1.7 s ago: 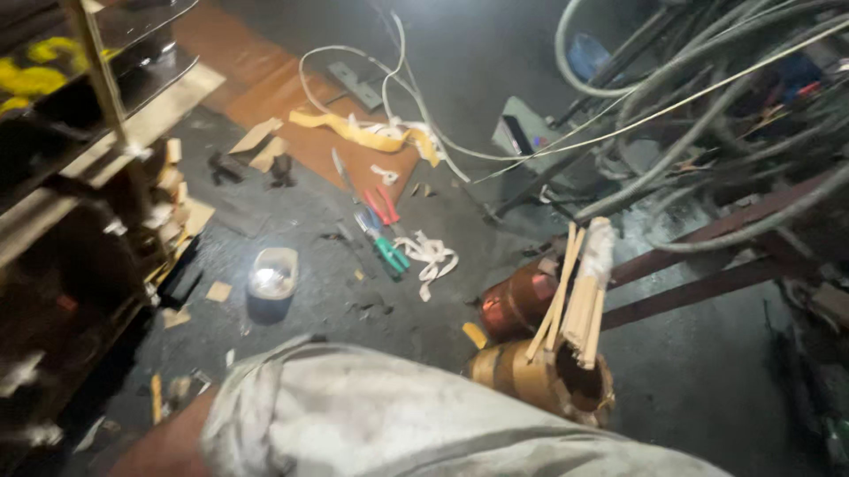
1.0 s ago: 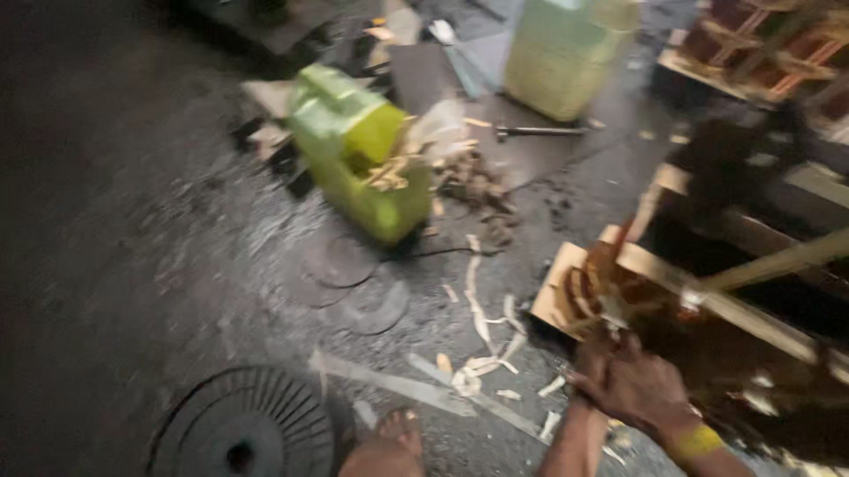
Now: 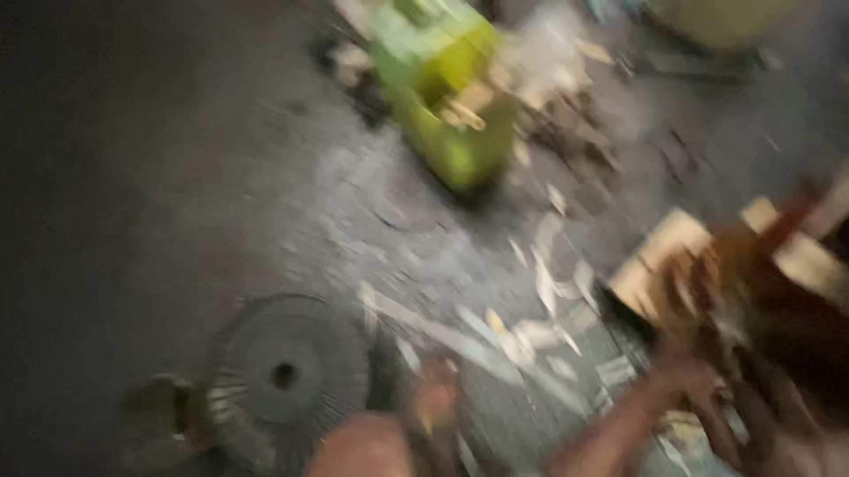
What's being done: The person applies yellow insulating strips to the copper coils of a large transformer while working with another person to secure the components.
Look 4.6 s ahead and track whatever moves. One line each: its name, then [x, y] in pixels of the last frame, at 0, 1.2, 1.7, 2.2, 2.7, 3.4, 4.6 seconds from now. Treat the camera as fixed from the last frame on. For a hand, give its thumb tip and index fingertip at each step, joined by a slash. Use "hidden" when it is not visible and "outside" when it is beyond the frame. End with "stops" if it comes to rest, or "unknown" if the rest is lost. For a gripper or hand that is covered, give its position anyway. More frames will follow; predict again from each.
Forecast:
left hand: [657, 279]/[661, 274] [711, 375]/[716, 362] [727, 373]/[729, 365] [733, 372]/[735, 361] [732, 366]/[734, 358] [717, 369]/[724, 368] [733, 378]/[736, 369]
right hand: [701, 378]/[720, 337] [721, 385]/[736, 380] [743, 391]/[734, 389] [697, 423]/[719, 384] [671, 409]/[707, 399] [750, 407]/[806, 400] [719, 402]/[726, 392]

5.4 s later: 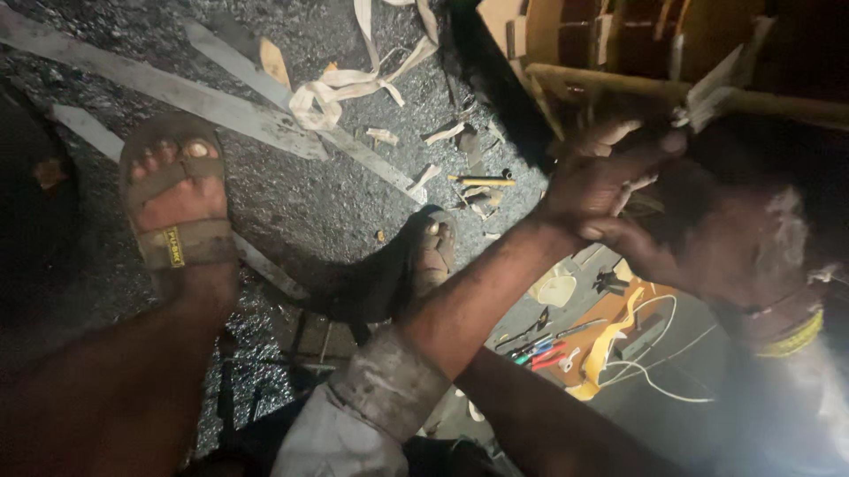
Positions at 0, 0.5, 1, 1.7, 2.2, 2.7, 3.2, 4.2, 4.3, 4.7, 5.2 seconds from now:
small cream plastic glue container: [553, 285] [553, 285] [553, 285] [553, 285] [553, 285] [572, 294] [574, 304] stops
yellow-brown insulating wrap strip: hidden hidden hidden [696, 147] [692, 152] [687, 157] [682, 162] [673, 156] [672, 155] hidden hidden
left hand: [666, 150]/[675, 132] [657, 139]/[652, 134] [667, 151]/[671, 139] [679, 162]/[666, 160] [671, 143]/[669, 122] [667, 147]/[669, 134] [660, 139]/[671, 134] [629, 139]/[650, 138] [631, 140]/[647, 137] [624, 121]/[647, 126] [630, 129]/[652, 121]
right hand: [587, 232]/[636, 182] [601, 229]/[655, 188] [662, 198]/[700, 179] [712, 160]/[705, 140] [671, 185]/[666, 172] [547, 298]/[572, 306] [549, 306]/[580, 305] [647, 214]/[696, 166] [657, 204]/[698, 166] [717, 194]/[712, 141] [676, 164]/[693, 142]

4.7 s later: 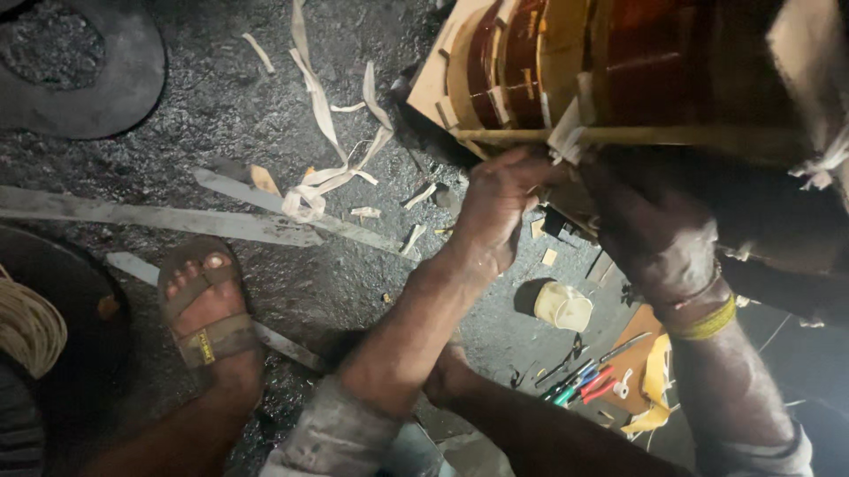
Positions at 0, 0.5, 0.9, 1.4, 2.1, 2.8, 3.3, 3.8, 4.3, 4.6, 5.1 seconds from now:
left hand: [537, 154]/[557, 153] [545, 158]/[563, 147] [569, 172]/[573, 155] [566, 171]/[573, 165] [576, 178]/[583, 151] [587, 184]/[580, 164] [570, 173]/[571, 169] [564, 180]/[569, 164] [570, 171]/[578, 169] [571, 171]/[572, 166] [566, 188]/[572, 177]
right hand: [615, 194]/[589, 161] [580, 179]/[583, 162] [592, 163]/[592, 150] [598, 212]/[621, 176] [585, 194]/[635, 135] [598, 241]/[698, 198] [584, 210]/[640, 161] [559, 245]/[613, 161] [586, 263]/[689, 210] [579, 268]/[663, 229] [557, 285]/[617, 250]

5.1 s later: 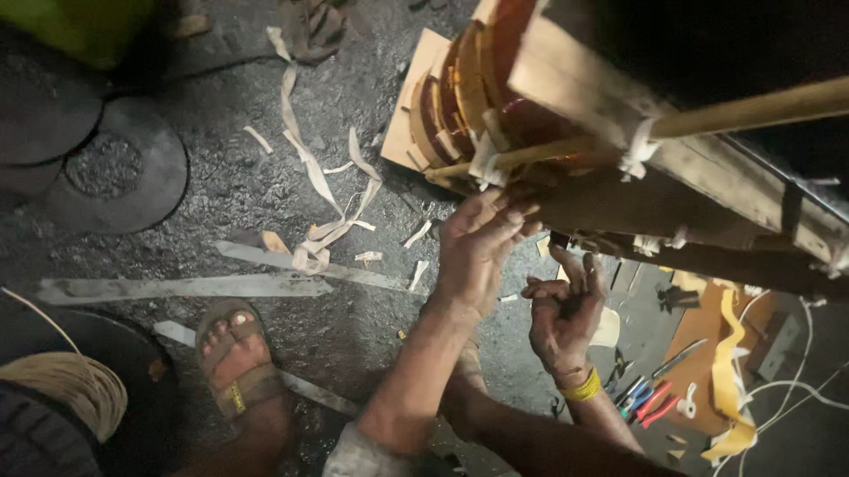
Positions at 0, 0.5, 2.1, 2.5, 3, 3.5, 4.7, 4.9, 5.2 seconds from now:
long yellow insulating strip: [726, 371] [726, 371] [733, 367] [735, 449] [580, 425] [474, 386] [516, 415] [473, 395] [424, 371]
left hand: [511, 204]/[519, 194] [508, 180]/[508, 174] [458, 360]/[443, 362] [648, 382]/[618, 343] [548, 370]/[532, 327] [454, 312]/[443, 289] [517, 369]/[497, 353] [484, 346]/[471, 343] [447, 316]/[428, 285]
right hand: [546, 294]/[589, 252] [508, 299]/[539, 260] [687, 375]/[709, 382] [632, 439]/[688, 405] [541, 433]/[596, 345] [478, 425]/[484, 334] [582, 345]/[613, 302] [567, 323]/[591, 288] [575, 316]/[602, 292]

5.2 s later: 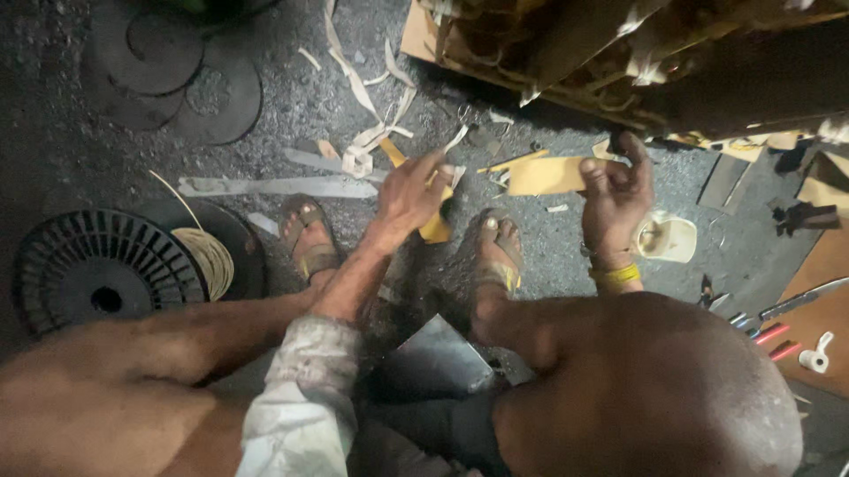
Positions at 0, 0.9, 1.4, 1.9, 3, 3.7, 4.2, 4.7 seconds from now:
small cream plastic glue container: [665, 237] [665, 237] [665, 237] [665, 237] [665, 237] [665, 237] [666, 221] [671, 219]
long yellow insulating strip: [427, 212] [422, 187] stops
short yellow insulating strip: [547, 175] [540, 198] [545, 207] [572, 205] [619, 210] [563, 253] [509, 174] [491, 163]
left hand: [455, 172]/[441, 148] [504, 188]/[513, 177] [494, 204]/[512, 197] [544, 201]/[528, 170] [608, 217]/[613, 210] [567, 242]/[565, 239] [515, 160]/[519, 164] [501, 141]/[508, 128]
right hand: [590, 158]/[629, 129] [592, 214]/[612, 167] [606, 236]/[639, 190] [607, 222]/[750, 205] [637, 218]/[711, 180] [649, 231]/[680, 212] [647, 238]/[660, 225] [541, 171]/[541, 144]

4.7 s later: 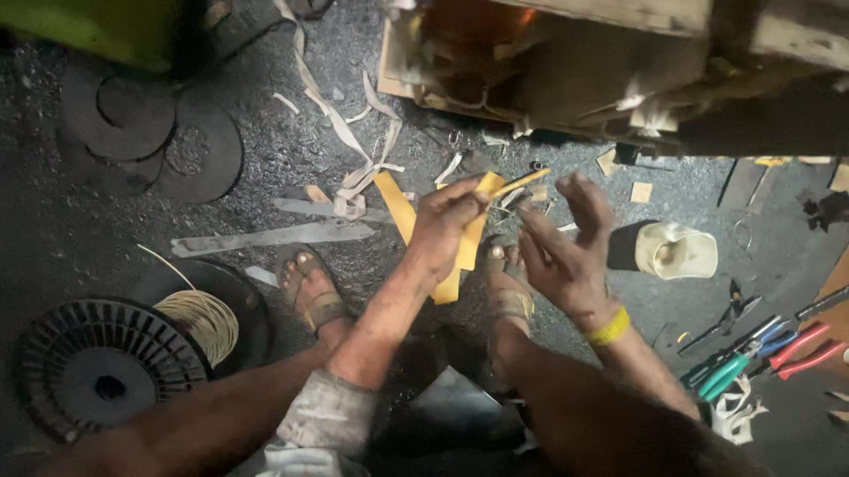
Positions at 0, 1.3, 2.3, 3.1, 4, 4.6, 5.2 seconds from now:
short yellow insulating strip: [476, 223] [448, 154] [449, 95] [458, 100] [430, 113] [492, 92] [466, 103]
left hand: [484, 201]/[492, 184] [449, 117]/[462, 92] [453, 103]/[465, 92] [459, 112]/[466, 105] [428, 129]/[435, 120] [459, 105]/[467, 95] [453, 119]/[459, 104]
right hand: [529, 230]/[527, 209] [470, 116]/[473, 106] [456, 91]/[456, 86] [454, 108]/[460, 85] [442, 126]/[440, 103] [449, 147]/[440, 144] [448, 149]/[457, 150]

